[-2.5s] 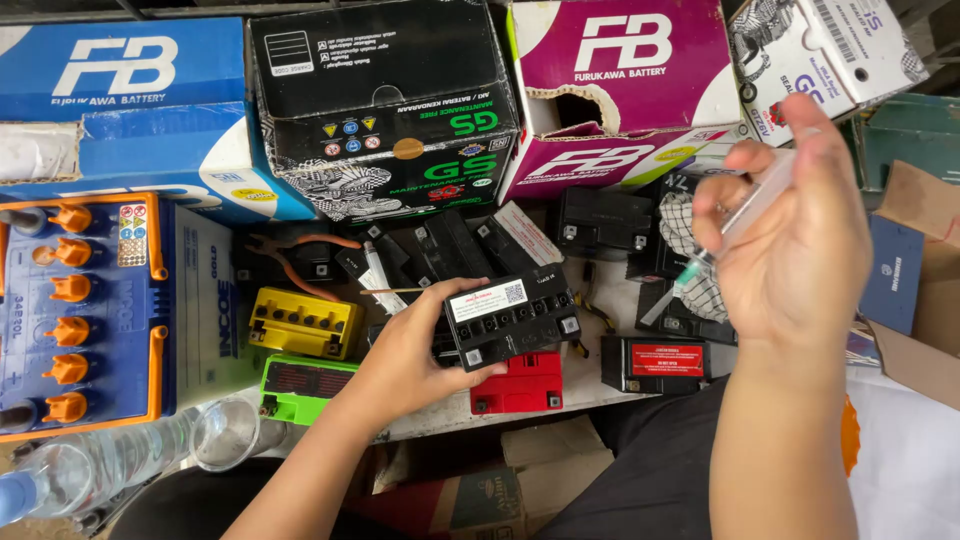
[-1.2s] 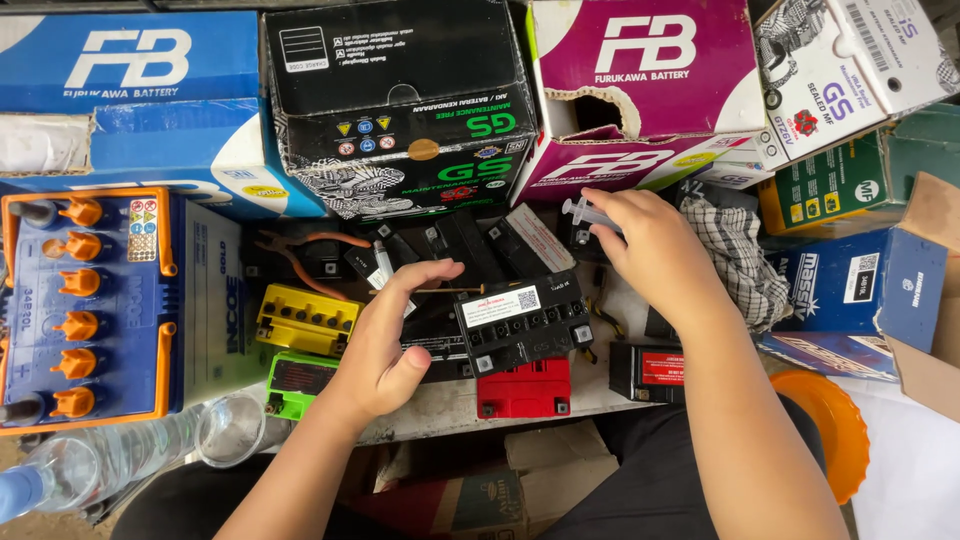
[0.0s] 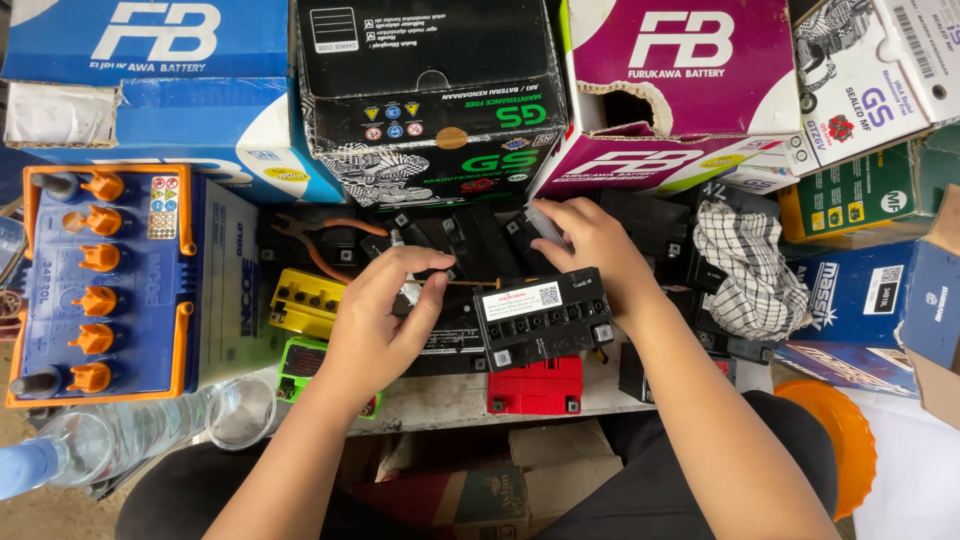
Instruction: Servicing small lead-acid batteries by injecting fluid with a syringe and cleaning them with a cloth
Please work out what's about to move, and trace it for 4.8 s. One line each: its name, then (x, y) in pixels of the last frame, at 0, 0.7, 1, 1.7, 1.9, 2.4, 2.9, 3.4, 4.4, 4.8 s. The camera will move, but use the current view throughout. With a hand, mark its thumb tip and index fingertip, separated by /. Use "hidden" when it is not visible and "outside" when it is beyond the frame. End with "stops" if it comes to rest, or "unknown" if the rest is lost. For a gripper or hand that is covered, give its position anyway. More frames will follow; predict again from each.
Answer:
clear plastic syringe: (546, 228) (550, 247) stops
checkered cloth: (750, 273) (750, 273) (750, 273) (750, 273) (750, 273) (750, 273) (739, 272) (747, 247) (563, 297) (564, 293)
small black battery with white QR label: (543, 318) (543, 318) (543, 318) (543, 318) (543, 318) (543, 318) (543, 318) (543, 318) (519, 326) (506, 324)
left hand: (438, 278)/(450, 265) (320, 283)/(344, 273) (367, 323)/(385, 311) (422, 353)/(423, 334) (417, 356)/(411, 338) (422, 352)/(412, 341) (417, 343)/(421, 339) (427, 327)/(431, 323) (471, 348)/(476, 345) (474, 349)/(477, 344)
right hand: (537, 244)/(533, 203) (600, 235)/(586, 207) (629, 246)/(620, 213) (647, 285)/(649, 266) (632, 276)/(629, 258) (578, 304)/(567, 284) (734, 260)/(774, 208) (788, 260)/(793, 200) (580, 334)/(566, 319) (545, 364)/(508, 336)

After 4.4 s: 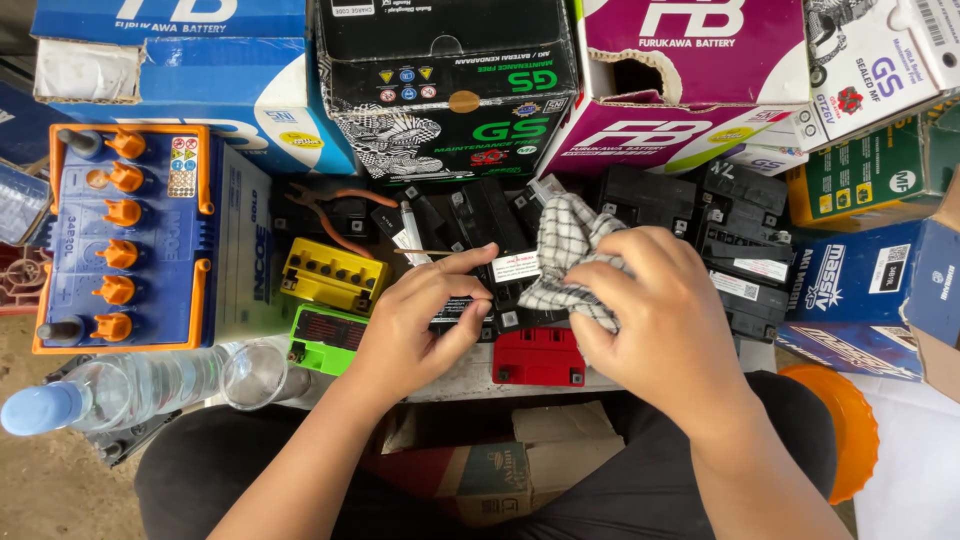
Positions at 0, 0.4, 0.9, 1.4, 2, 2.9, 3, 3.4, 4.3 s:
checkered cloth: (573, 255) (573, 251) (577, 287) (584, 297) (579, 276) (575, 277) (576, 277) (575, 278) (525, 324)
small black battery with white QR label: (528, 288) (515, 286) (522, 283) (524, 286) (514, 285) (514, 283) (515, 283) (515, 286) (551, 278)
right hand: (589, 294)/(575, 279) (553, 325)/(518, 294) (565, 344)/(551, 308) (549, 374)/(537, 327) (570, 331)/(538, 309) (540, 316)/(545, 293) (540, 313)/(552, 289) (549, 310)/(585, 257) (502, 360)/(492, 320)

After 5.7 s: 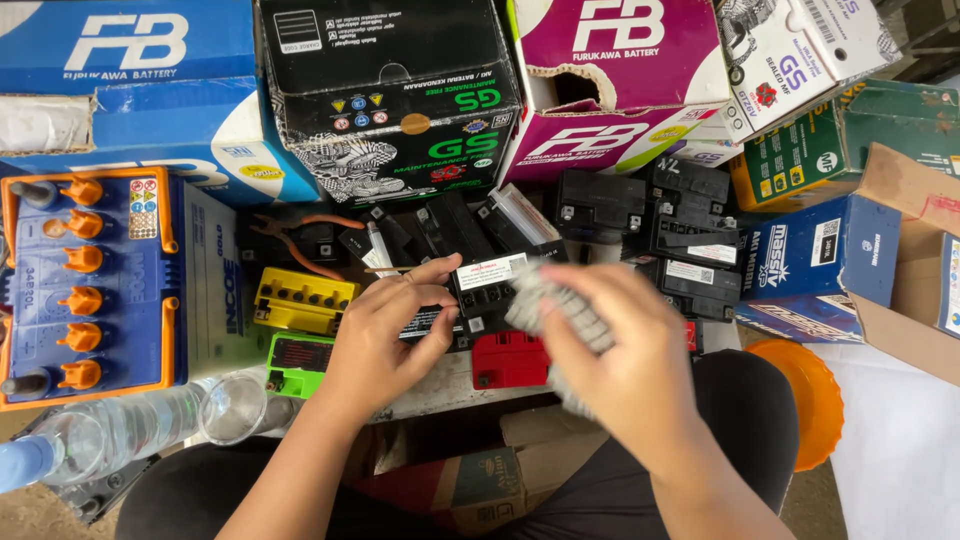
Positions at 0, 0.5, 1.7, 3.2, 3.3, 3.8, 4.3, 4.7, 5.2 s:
checkered cloth: (558, 315) (477, 291) (625, 164) (605, 196) (599, 194) (608, 181) (580, 177) (728, 176) (576, 260)
small black battery with white QR label: (502, 289) (522, 275) (515, 291) stops
right hand: (551, 311)/(543, 274) (472, 317)/(463, 287) (612, 181)/(620, 168) (614, 240)/(639, 171) (612, 237)/(625, 187) (654, 197)/(648, 165) (627, 189)/(623, 167) (744, 210)/(797, 140) (595, 299)/(595, 238)

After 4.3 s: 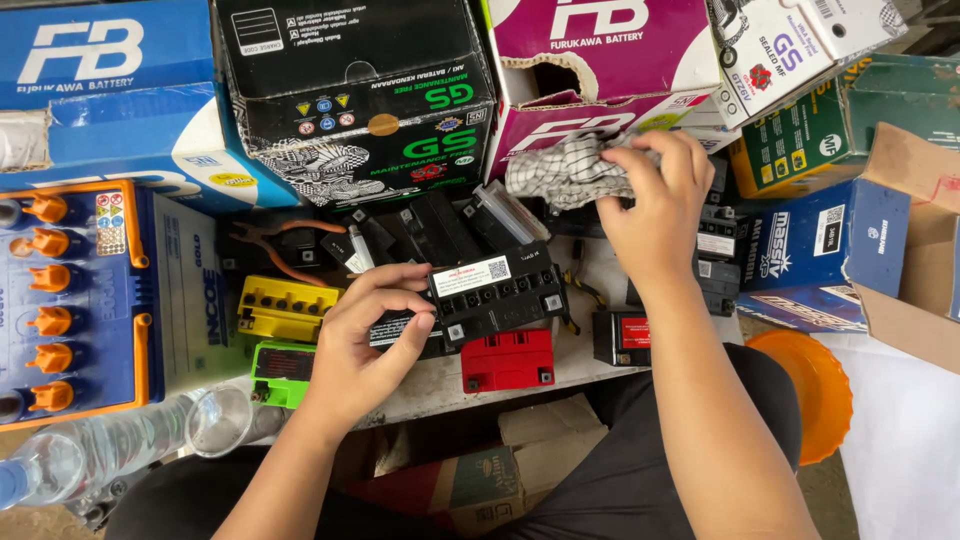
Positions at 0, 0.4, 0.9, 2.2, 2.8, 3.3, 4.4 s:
checkered cloth: (570, 170) (724, 163) (580, 251) stops
right hand: (617, 181)/(611, 159) (737, 203)/(790, 127) (588, 297)/(587, 234) (691, 241)/(658, 219) (689, 238)/(669, 214) (686, 242)/(670, 214) (645, 162)/(653, 148)

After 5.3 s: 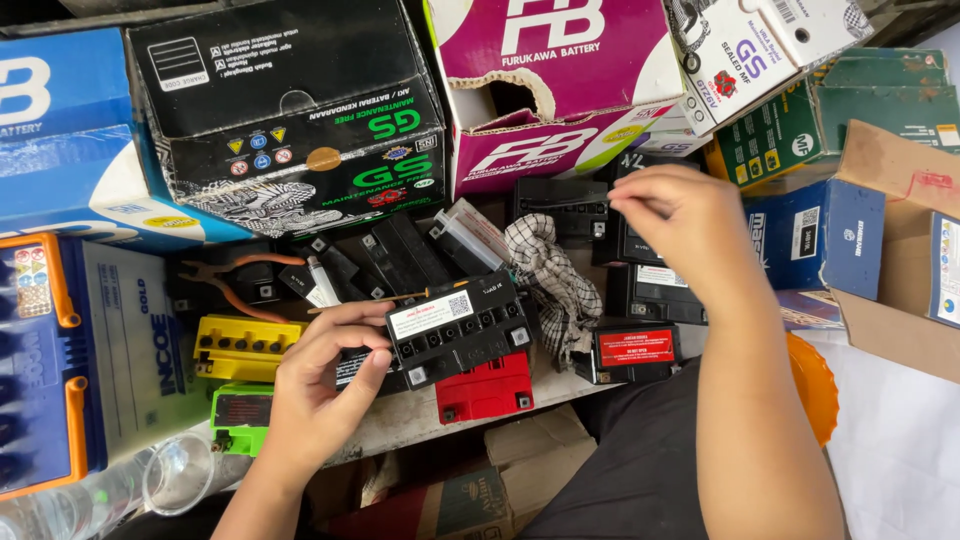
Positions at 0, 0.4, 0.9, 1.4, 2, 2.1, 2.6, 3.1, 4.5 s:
small black battery with white QR label: (458, 328) (460, 327) (461, 328) (462, 327) (461, 327) (461, 327) (433, 335) stops
left hand: (383, 352)/(388, 350) (385, 351)/(390, 349) (387, 351)/(391, 349) (386, 353)/(393, 352) (386, 351)/(392, 352) (386, 350)/(391, 348) (414, 354)/(408, 349) (410, 358)/(398, 350) (394, 341)/(389, 293)
right hand: (617, 204)/(611, 195) (601, 219)/(593, 212) (568, 224)/(527, 204) (570, 230)/(535, 205) (569, 237)/(536, 201) (561, 229)/(527, 194) (471, 328)/(426, 345) (413, 349)/(403, 354) (410, 346)/(392, 334)

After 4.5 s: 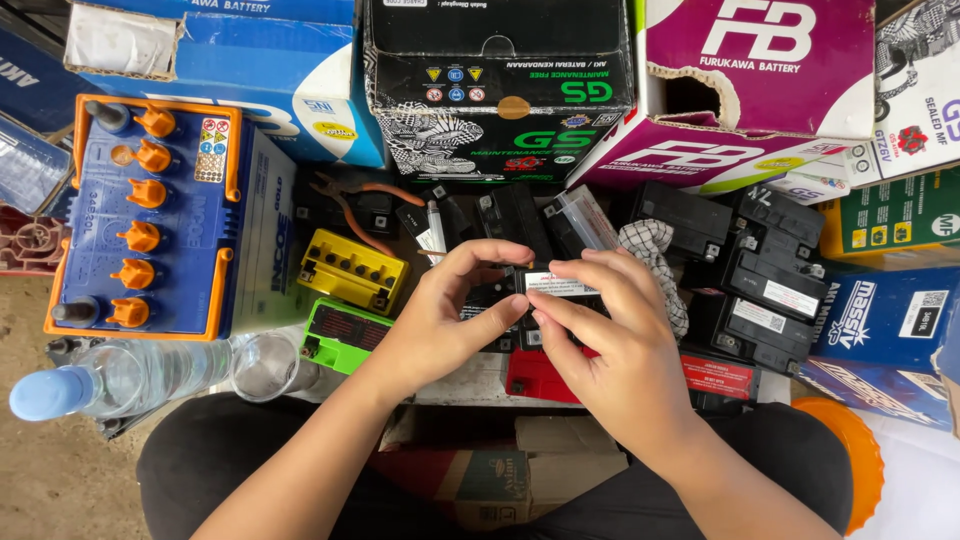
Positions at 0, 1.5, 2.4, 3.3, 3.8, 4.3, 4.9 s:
small black battery with white QR label: (558, 305) (567, 303) (570, 307) (587, 307) stops
left hand: (520, 301)/(525, 255) (447, 257)/(459, 229) (466, 311)/(471, 302) (477, 308)/(477, 296) (552, 317)/(550, 296) (557, 317)/(557, 296) (551, 323)/(555, 292)
right hand: (542, 310)/(533, 293) (569, 310)/(539, 308) (580, 309)/(546, 309) (642, 292)/(643, 249) (651, 262)/(621, 225) (634, 258)/(611, 225) (598, 278)/(591, 255)

